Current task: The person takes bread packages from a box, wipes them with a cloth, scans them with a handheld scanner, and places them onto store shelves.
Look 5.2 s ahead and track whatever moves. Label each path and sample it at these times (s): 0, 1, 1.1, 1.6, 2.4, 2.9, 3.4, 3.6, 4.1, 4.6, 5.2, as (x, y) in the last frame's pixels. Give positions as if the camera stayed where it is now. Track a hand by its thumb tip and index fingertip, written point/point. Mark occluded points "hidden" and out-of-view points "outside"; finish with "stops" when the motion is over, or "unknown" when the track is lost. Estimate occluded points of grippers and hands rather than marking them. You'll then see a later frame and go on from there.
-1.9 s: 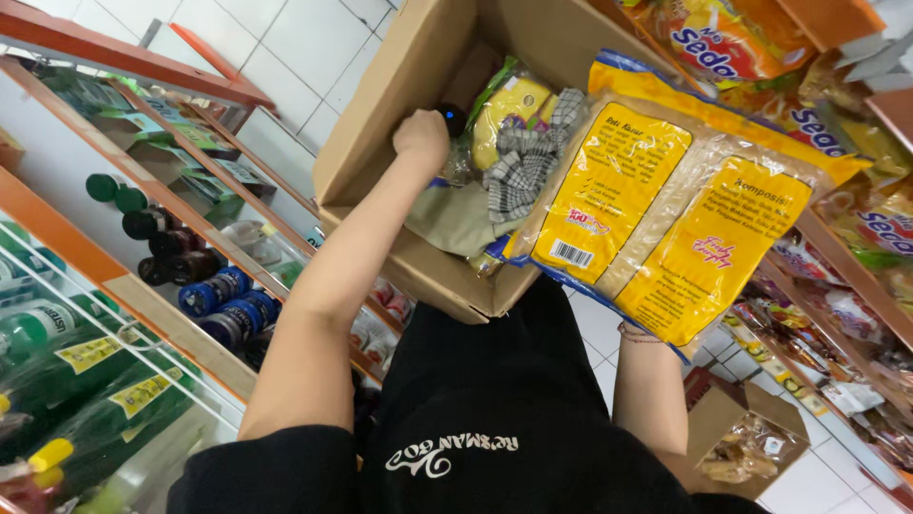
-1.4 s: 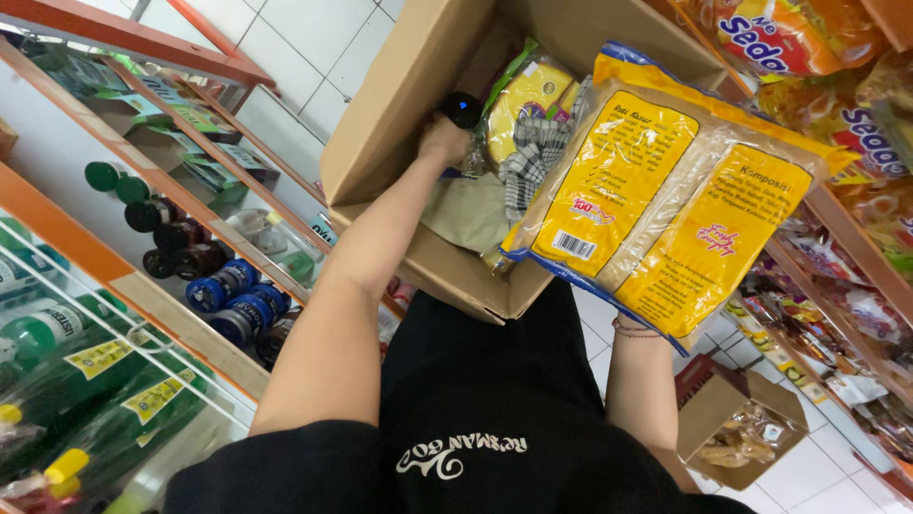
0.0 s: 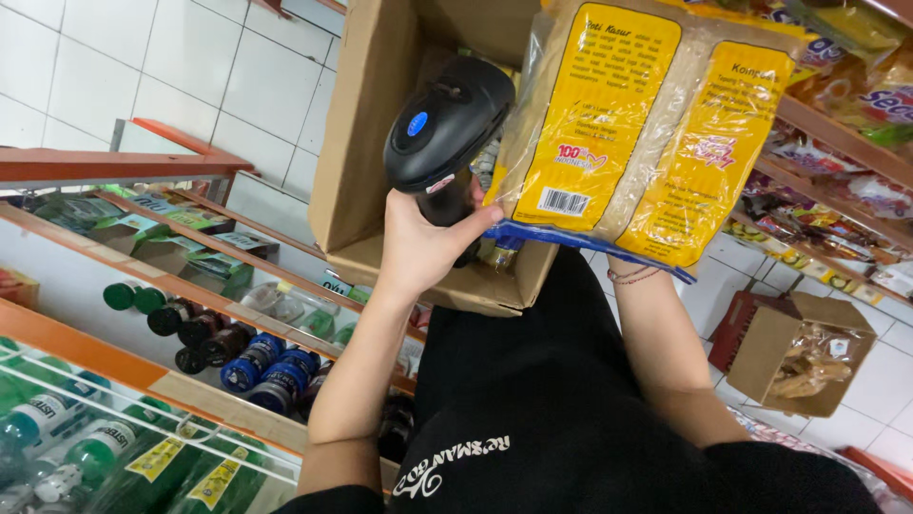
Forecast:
black handheld barcode scanner: (445, 136) (543, 228) (494, 159) (510, 95) (515, 106) stops
left hand: (500, 211)/(478, 178) (558, 273)/(529, 217) (509, 219)/(492, 187) (504, 147)/(488, 90) (813, 364)/(815, 185) outside unknown

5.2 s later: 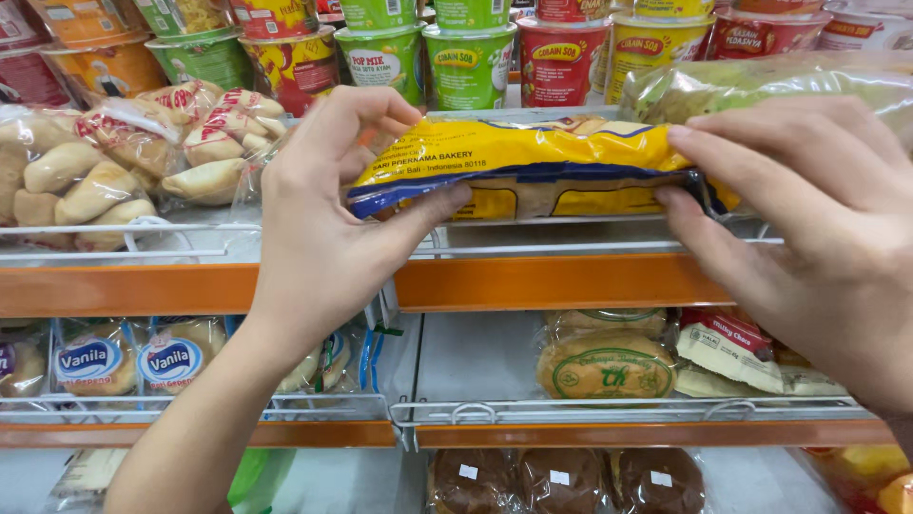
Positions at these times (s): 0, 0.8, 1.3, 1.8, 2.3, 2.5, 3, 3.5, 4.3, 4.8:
yellow and blue Roti Kasur bread package: (539, 167) (514, 154) (510, 166) (516, 206) hidden hidden hidden hidden hidden hidden
left hand: (455, 190)/(410, 122) (430, 185)/(432, 168) (447, 217)/(428, 214) (389, 249)/(387, 238) outside outside outside outside outside outside
right hand: (683, 192)/(687, 131) (670, 200)/(641, 174) (631, 235)/(611, 203) (706, 312)/(696, 258) outside outside outside outside outside outside

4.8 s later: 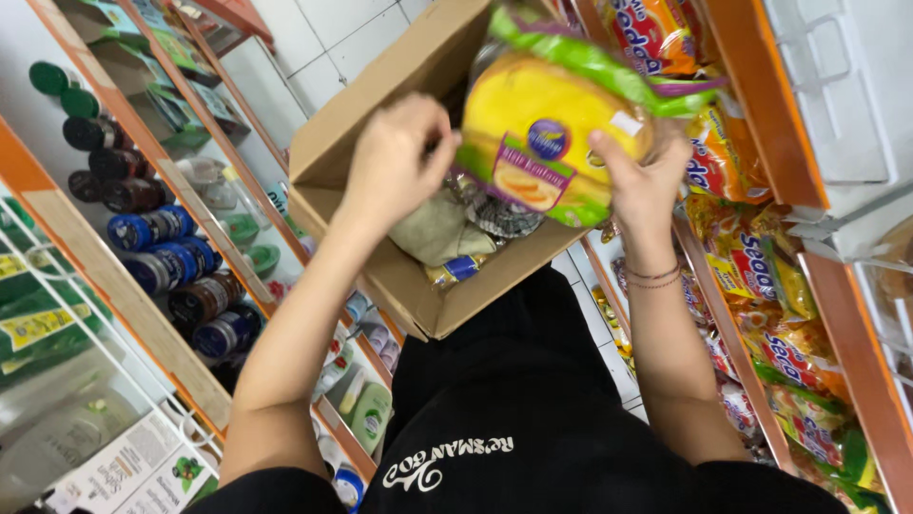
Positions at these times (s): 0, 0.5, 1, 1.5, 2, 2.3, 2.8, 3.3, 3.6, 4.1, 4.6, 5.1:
green and purple Sisir Kentang bread package: (564, 126) (542, 130) (575, 132) (520, 79) (615, 152) (704, 224) (823, 347) outside outside (763, 455) (704, 282) (658, 192)
pale green cloth: (439, 231) (426, 216) (340, 126) (584, 172) (470, 98) (684, 158) (863, 462) (675, 422) outside outside (630, 334) (630, 267)
left hand: (459, 142)/(446, 133) (446, 248)/(465, 212) (375, 167)/(372, 137) (618, 240)/(640, 153) (557, 150)/(486, 58) (680, 209)/(689, 130) (761, 413)/(844, 408) (611, 363)/(638, 333) (683, 507)/(686, 426) (629, 490)/outside (615, 349)/(638, 305) (621, 318)/(670, 273)
right hand: (596, 138)/(617, 114) (593, 121)/(608, 100) (661, 141)/(664, 102) (608, 190)/(620, 144) (702, 215)/(670, 169) (740, 256)/(708, 199) (865, 388)/(820, 322) outside outside/(857, 442) (793, 455)/(753, 364) (682, 344)/(681, 271) (637, 329)/(662, 244)

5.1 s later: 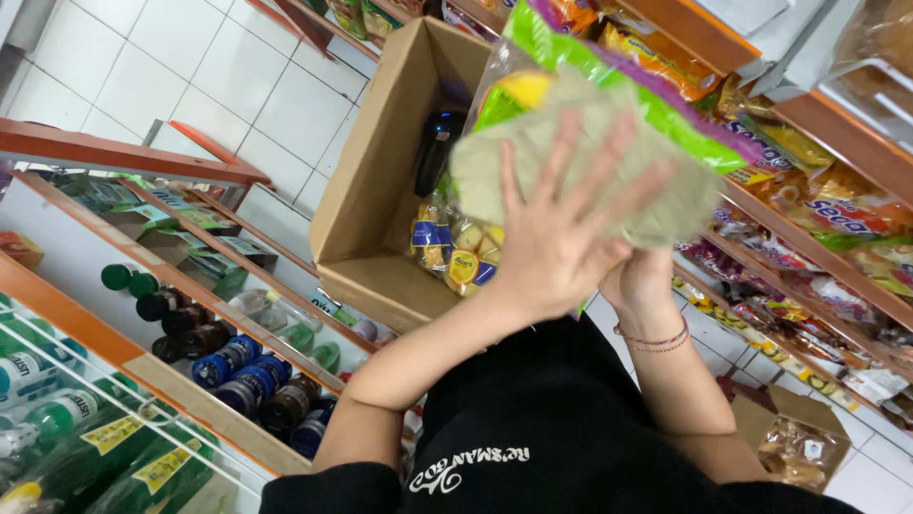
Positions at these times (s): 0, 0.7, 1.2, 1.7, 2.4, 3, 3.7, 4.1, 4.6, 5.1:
green and purple Sisir Kentang bread package: (585, 107) (650, 161) (657, 194) (666, 215) (619, 165) (685, 191) (693, 125) (572, 179) (676, 177) (682, 183)
pale green cloth: (585, 168) (491, 190) (467, 223) (438, 227) stops
black and white checkered cloth: (506, 198) (506, 198) (506, 198) (531, 173) (620, 210) (601, 159) (559, 253) (503, 192) (587, 199) (635, 174)
left hand: (631, 237)/(651, 177) (484, 215)/(493, 211) (463, 188)/(466, 181) (524, 219)/(542, 184) (633, 301)/(665, 233) (645, 209)/(629, 135) (552, 253)/(526, 193) (611, 269)/(586, 234) (638, 259)/(660, 195) (690, 219)/(727, 174)
right hand: (646, 237)/(637, 161) (740, 208)/(704, 159) (742, 249)/(710, 200) (751, 267)/(728, 216) (712, 247)/(669, 199) (775, 208)/(683, 158) (864, 158)/(758, 98) (637, 190)/(655, 120) (764, 227)/(691, 150) (751, 211)/(681, 135)

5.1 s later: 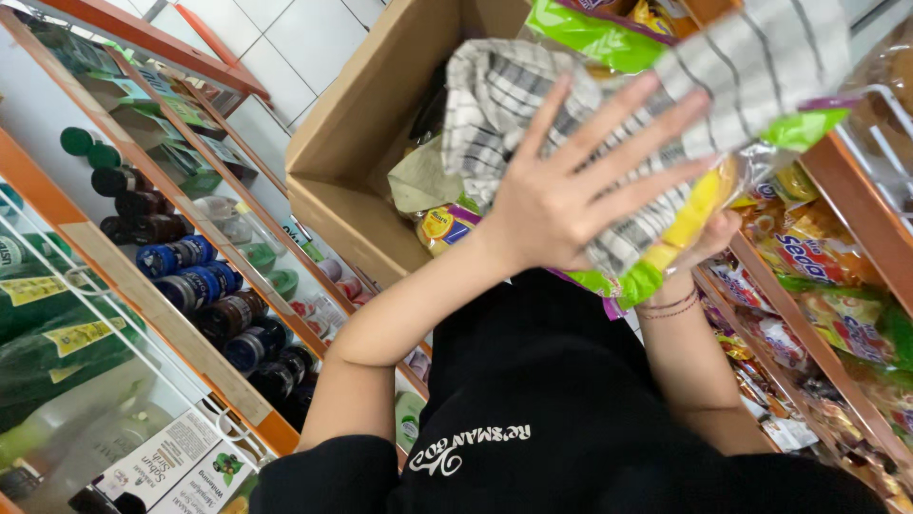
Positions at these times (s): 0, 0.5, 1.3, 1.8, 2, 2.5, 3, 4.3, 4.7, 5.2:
black handheld barcode scanner: (428, 117) (428, 117) (428, 117) (460, 83) (468, 93) (446, 46) (469, 170) (611, 221) outside outside
green and purple Sisir Kentang bread package: (663, 171) (668, 162) (560, 110) (616, 38) (613, 39) (596, 54) (598, 77) (769, 342) outside outside
black and white checkered cloth: (613, 128) (495, 142) (493, 147) (492, 150) (492, 150) (492, 150) (492, 150) (492, 150) hidden hidden
left hand: (658, 201)/(705, 158) (518, 112)/(500, 114) (444, 100)/(503, 83) (452, 90)/(428, 71) (451, 108)/(438, 91) (451, 90)/(430, 70) (480, 212)/(465, 164) (616, 269)/(687, 261) outside outside
right hand: (719, 212)/(677, 123) (752, 228)/(709, 144) (636, 114)/(658, 24) (624, 89)/(661, 31) (621, 90)/(653, 45) (612, 99)/(643, 65) (632, 111)/(661, 73) (810, 436)/outside outside outside

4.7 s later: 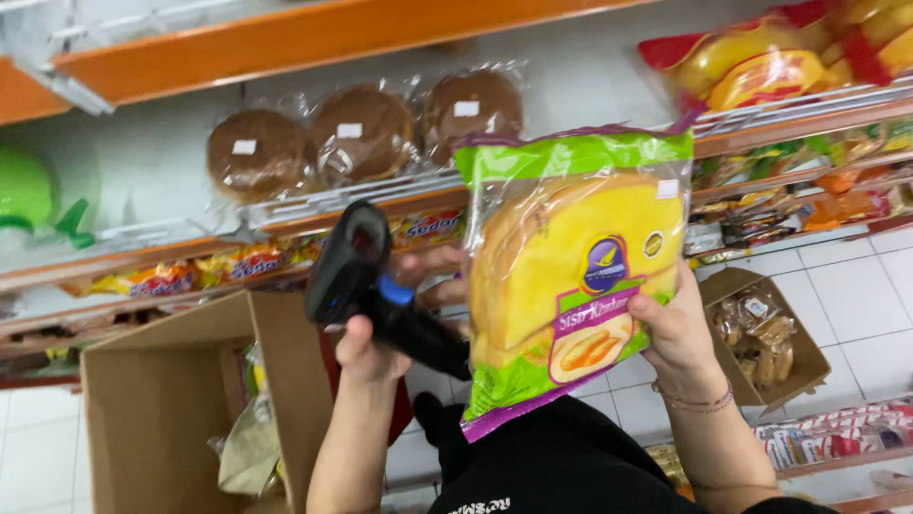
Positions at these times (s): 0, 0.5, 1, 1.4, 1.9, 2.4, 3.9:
black handheld barcode scanner: (368, 283) (528, 214) (627, 84) outside hidden hidden outside
green and purple Sisir Kentang bread package: (573, 271) (802, 65) outside hidden hidden hidden hidden
left hand: (358, 330)/(417, 263) (576, 262)/(597, 206) (733, 113)/outside unknown
right hand: (631, 299)/(622, 236) (828, 158)/(858, 81) outside unknown

